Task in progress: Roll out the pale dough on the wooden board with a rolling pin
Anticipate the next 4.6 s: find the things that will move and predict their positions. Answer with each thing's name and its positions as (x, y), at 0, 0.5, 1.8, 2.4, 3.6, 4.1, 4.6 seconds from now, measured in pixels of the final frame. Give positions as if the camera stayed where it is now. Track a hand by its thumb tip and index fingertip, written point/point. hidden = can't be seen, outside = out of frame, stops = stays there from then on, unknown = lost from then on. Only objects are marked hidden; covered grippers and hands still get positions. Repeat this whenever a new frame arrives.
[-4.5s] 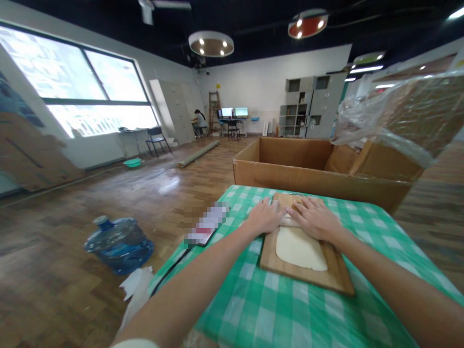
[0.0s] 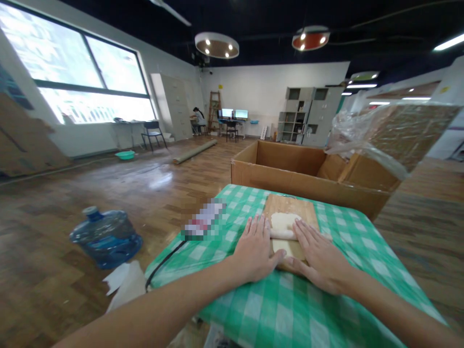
pale wooden rolling pin: (283, 235) (279, 217) (279, 228) (277, 210) (274, 211) (276, 208) (272, 223)
left hand: (285, 252)/(271, 222) (275, 208)/(272, 202) (278, 224)/(268, 216) (273, 202)/(270, 198) (271, 205)/(266, 204) unknown
right hand: (288, 261)/(291, 227) (283, 212)/(277, 206) (281, 228)/(282, 212) (279, 203)/(275, 200) (275, 205)/(271, 202) (276, 199)/(275, 197) (277, 228)/(280, 215)

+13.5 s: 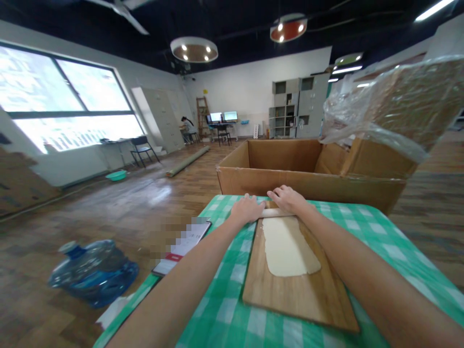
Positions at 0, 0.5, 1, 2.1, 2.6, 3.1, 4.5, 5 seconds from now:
pale wooden rolling pin: (273, 213) (273, 229) (281, 271) (278, 217) (278, 212) (278, 223) (282, 215) (280, 222)
left hand: (264, 207)/(260, 206) (269, 229)/(259, 228) (260, 288)/(260, 271) (270, 209)/(265, 207) (265, 196)/(256, 194) unknown
right hand: (272, 199)/(269, 195) (274, 224)/(277, 213) (304, 308)/(295, 257) unknown

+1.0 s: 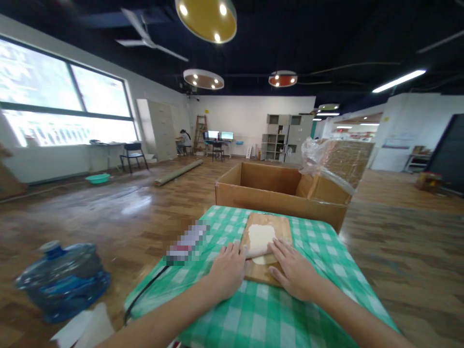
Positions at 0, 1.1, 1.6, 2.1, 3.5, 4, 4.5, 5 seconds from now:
pale wooden rolling pin: (259, 251) (261, 225) (261, 222) (260, 228) (264, 225) (262, 228) (262, 239) (261, 225)
left hand: (245, 259)/(245, 253) (255, 218)/(252, 217) (253, 209)/(246, 207) unknown

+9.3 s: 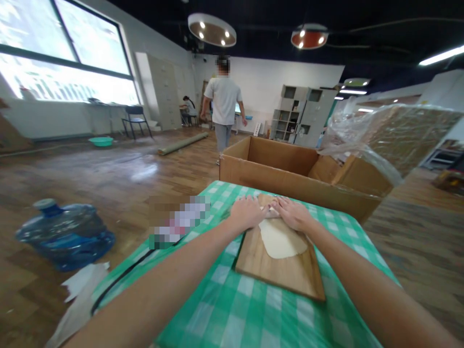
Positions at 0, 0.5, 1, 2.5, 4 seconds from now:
pale wooden rolling pin: (270, 213) (279, 232) (273, 211) (284, 232) (282, 220)
left hand: (271, 209)/(262, 205) (284, 254)/(267, 219) (270, 206)/(263, 198) (289, 250)/(275, 222) (281, 224)/(268, 206)
right hand: (273, 206)/(273, 202) (295, 259)/(293, 226) (276, 199)/(274, 193) (302, 253)/(299, 225) (288, 219)/(290, 205)

